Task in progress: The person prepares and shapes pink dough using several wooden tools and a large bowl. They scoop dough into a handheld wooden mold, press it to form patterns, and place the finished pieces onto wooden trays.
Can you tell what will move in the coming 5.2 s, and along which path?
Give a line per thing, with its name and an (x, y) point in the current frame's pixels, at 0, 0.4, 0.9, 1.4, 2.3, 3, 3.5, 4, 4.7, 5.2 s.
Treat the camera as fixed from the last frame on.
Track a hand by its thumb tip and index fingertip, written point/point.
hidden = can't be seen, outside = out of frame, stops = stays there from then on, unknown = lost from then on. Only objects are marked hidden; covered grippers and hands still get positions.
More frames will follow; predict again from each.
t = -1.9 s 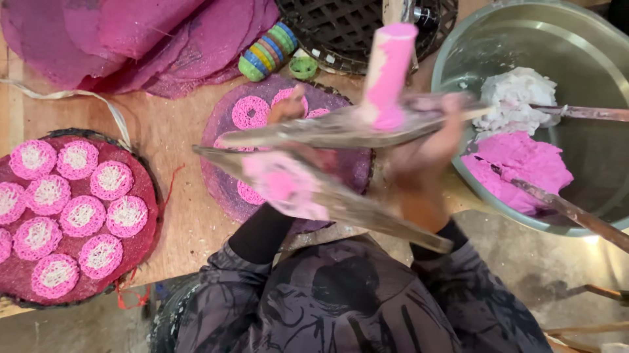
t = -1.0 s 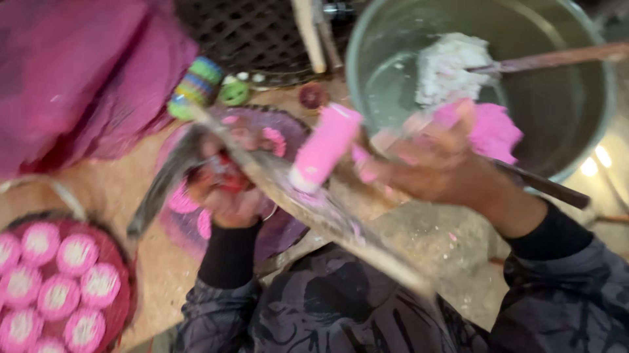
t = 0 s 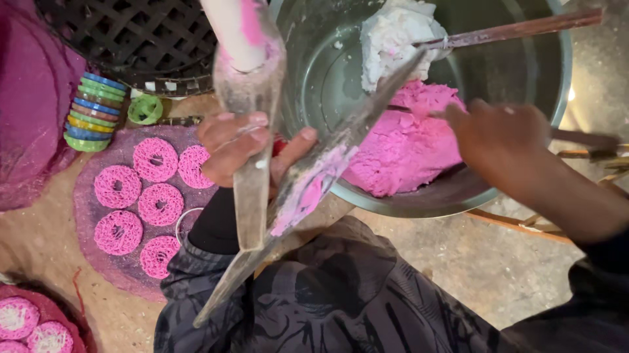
wooden press mold with red can barrel: (313, 191) (323, 176) (322, 170) (308, 177) (213, 153) (86, 238) (181, 260) (221, 244) (187, 249) (205, 243)
wooden plunger with white peg: (251, 78) (257, 86) (261, 78) (218, 93) (118, 133) (251, 256) (277, 189) (229, 227) (191, 225) (207, 221)
wooden-handled knife for pink dough: (491, 126) (464, 146) (462, 179) (442, 204) (317, 180) (449, 124) stops
left hand: (315, 136)/(258, 143) (318, 123)/(285, 140) (323, 120)/(275, 129) (298, 128)/(292, 128) (165, 122)/(133, 138) (178, 196)/(162, 156) (215, 249)/(186, 237) (255, 244)/(235, 226) (35, 281)/(78, 272) (78, 261)/(113, 267)
right hand: (459, 133)/(460, 127) (429, 152)/(427, 148) (413, 183)/(410, 172) (458, 202)/(455, 184) (326, 202)/(323, 191) (301, 207)/(295, 183) (274, 220)/(266, 169) (254, 268)/(234, 196) (242, 196)/(265, 203) (251, 198)/(274, 198)

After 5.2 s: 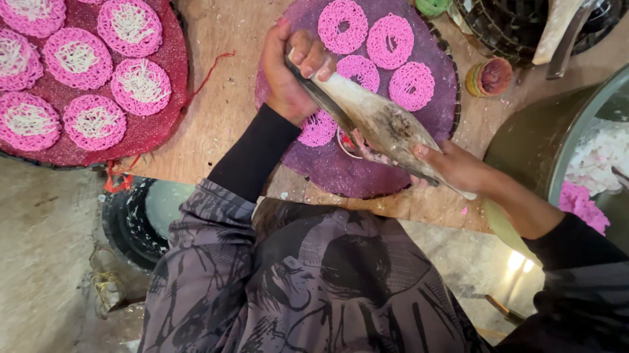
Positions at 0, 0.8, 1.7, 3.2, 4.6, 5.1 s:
wooden press mold with red can barrel: (356, 135) (353, 125) (376, 106) (308, 100) (419, 180) (462, 223)
wooden plunger with white peg: (385, 126) (376, 113) (416, 99) (325, 68) (595, 284) (615, 209)
thin white shaping ring: (356, 138) (356, 138) (356, 138) (429, 146) (447, 154) (447, 154)
left hand: (281, 20)/(289, 60) (265, 6)/(276, 45) (393, 150)/(410, 96) (361, 100)/(347, 71) (403, 196)/(406, 176) (489, 250)/(513, 217)
right hand: (417, 148)/(412, 164) (403, 140)/(421, 159) (448, 152)/(442, 162) (401, 155)/(445, 115) (560, 264)/(617, 267) outside

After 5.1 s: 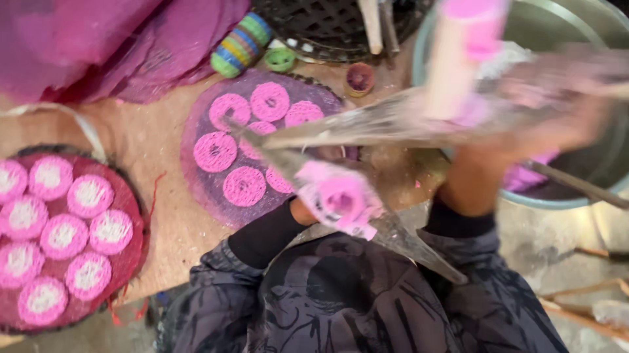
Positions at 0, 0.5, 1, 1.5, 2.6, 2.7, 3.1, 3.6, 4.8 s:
wooden press mold with red can barrel: (336, 199) (416, 172) (428, 152) (438, 148) (386, 83) (377, 88) (385, 93) (385, 91) (196, 137)
wooden plunger with white peg: (447, 116) (395, 69) (405, 74) (413, 72) (350, 32) (345, 41) (350, 51) (350, 45) (144, 93)
wooden-handled knife for pink dough: (570, 179) (541, 173) (564, 174) (546, 215) (504, 168) (502, 163) (448, 143) (448, 152) (502, 150)
left hand: (370, 206)/(368, 171) (423, 123)/(409, 111) (431, 115)/(417, 105) (444, 108)/(428, 101) (393, 66)/(377, 52) (392, 62)/(371, 50) (389, 53)/(360, 46) (408, 64)/(377, 54) (259, 115)/(246, 111)
right hand: (481, 71)/(477, 52) (525, 167)/(541, 161) (532, 174)/(522, 163) (509, 210)/(501, 197) (514, 186)/(524, 165) (513, 171)/(525, 151) (450, 160)/(461, 143) (453, 172)/(464, 154) (363, 197)/(364, 186)

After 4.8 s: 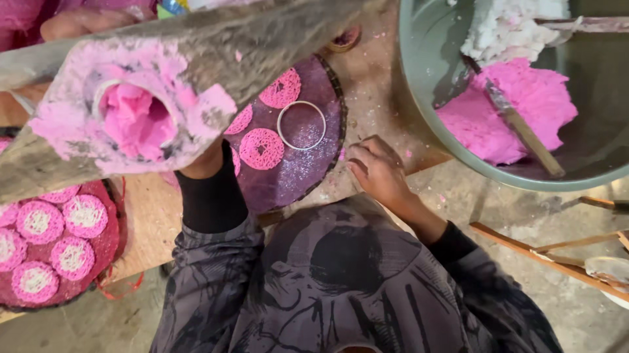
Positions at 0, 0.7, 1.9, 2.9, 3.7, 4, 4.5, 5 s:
wooden press mold with red can barrel: (133, 113) (232, 87) (215, 152) (216, 145) (305, 118) (383, 60) (360, 52) (274, 86)
wooden plunger with white peg: (49, 64) (333, 155) (198, 107) (196, 102) (352, 100) (443, 67) (407, 46) (310, 65)
round tray with purple mesh: (263, 132) (263, 132) (263, 132) (263, 132) (263, 132) (247, 109) (244, 112) (230, 118)
left hand: (209, 81)/(193, 76) (318, 75)/(300, 54) (255, 143)/(233, 134) (246, 137)/(225, 123) (315, 149)/(294, 122) (338, 166)/(331, 150) (290, 210)/(295, 197) (205, 208)/(189, 178)
right hand: (349, 165)/(351, 153) (375, 115)/(287, 153) (352, 145)/(356, 127) (386, 173)/(378, 162) (374, 180)/(342, 138) (412, 147)/(394, 96) (398, 136)/(388, 95) (345, 134)/(331, 112)

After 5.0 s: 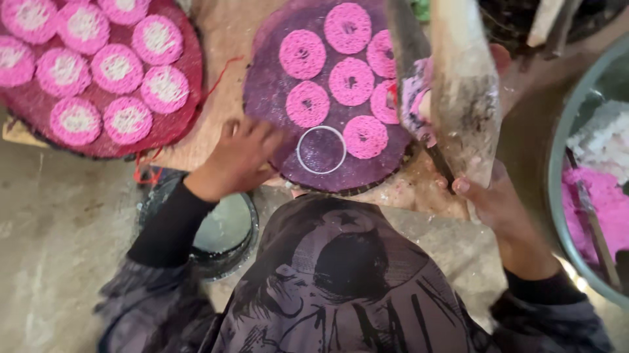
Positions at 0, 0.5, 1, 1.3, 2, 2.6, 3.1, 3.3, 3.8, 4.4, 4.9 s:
wooden press mold with red can barrel: (415, 98) (334, 129) (308, 146) (304, 150) (312, 140) (314, 145) (307, 125) (273, 142) (233, 154) (204, 112) (347, 151)
wooden plunger with white peg: (464, 103) (372, 106) (336, 126) (329, 134) (332, 122) (336, 128) (334, 101) (280, 108) (243, 118) (217, 150) (396, 151)
thin white shaping ring: (321, 150) (321, 150) (321, 150) (321, 150) (321, 150) (321, 150) (321, 150) (321, 150) (306, 149) (268, 138) (268, 138)
left hand: (273, 162)/(280, 127) (165, 56)/(233, 23) (190, 78)/(219, 95) (188, 85)/(212, 109) (199, 68)/(220, 92) (213, 81)/(231, 102) (333, 138)/(323, 92) (310, 133)/(296, 102) (277, 132)/(262, 110) (230, 129)/(215, 112) (353, 137)/(357, 108)
right hand: (456, 181)/(445, 151) (436, 130)/(425, 146) (384, 143)/(377, 144) (377, 151)/(384, 143) (376, 142)/(395, 149) (382, 152)/(408, 161) (392, 126)/(386, 146) (344, 156)/(346, 131) (317, 170)/(312, 119) (312, 123)/(303, 84) outside

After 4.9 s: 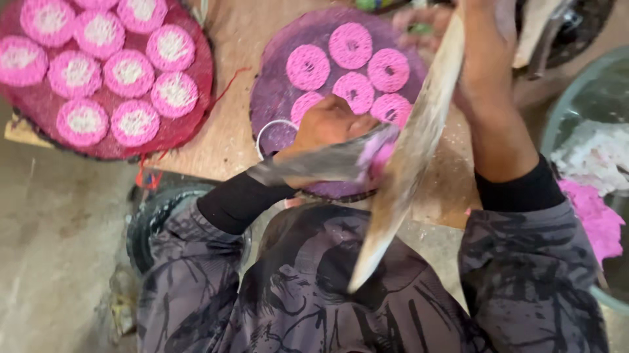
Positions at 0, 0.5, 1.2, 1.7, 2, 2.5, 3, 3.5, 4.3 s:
wooden press mold with red can barrel: (359, 159) (403, 169) (432, 197) (427, 159) (494, 240) outside (621, 54) (596, 237) (561, 230)
wooden plunger with white peg: (408, 157) (504, 186) (589, 231) (536, 149) (607, 202) (624, 239) outside outside (607, 157)
wooden-handled knife for pink dough: (573, 236) (573, 236) (573, 236) (573, 236) (573, 236) (573, 236) (573, 236) (547, 210) (568, 292)
left hand: (364, 147)/(370, 121) (370, 186)/(370, 174) (429, 229)/(442, 203) (504, 164)/(511, 140) (539, 215)/(556, 195) (622, 141)/outside (621, 97)/outside (626, 219)/outside (591, 209)/(606, 182)
right hand: (456, 3)/outside (466, 177)/(505, 149) outside (565, 199)/(545, 182) outside (611, 250)/(605, 240) (561, 245)/(564, 231) (518, 253)/(525, 257) (541, 296)/(541, 286)

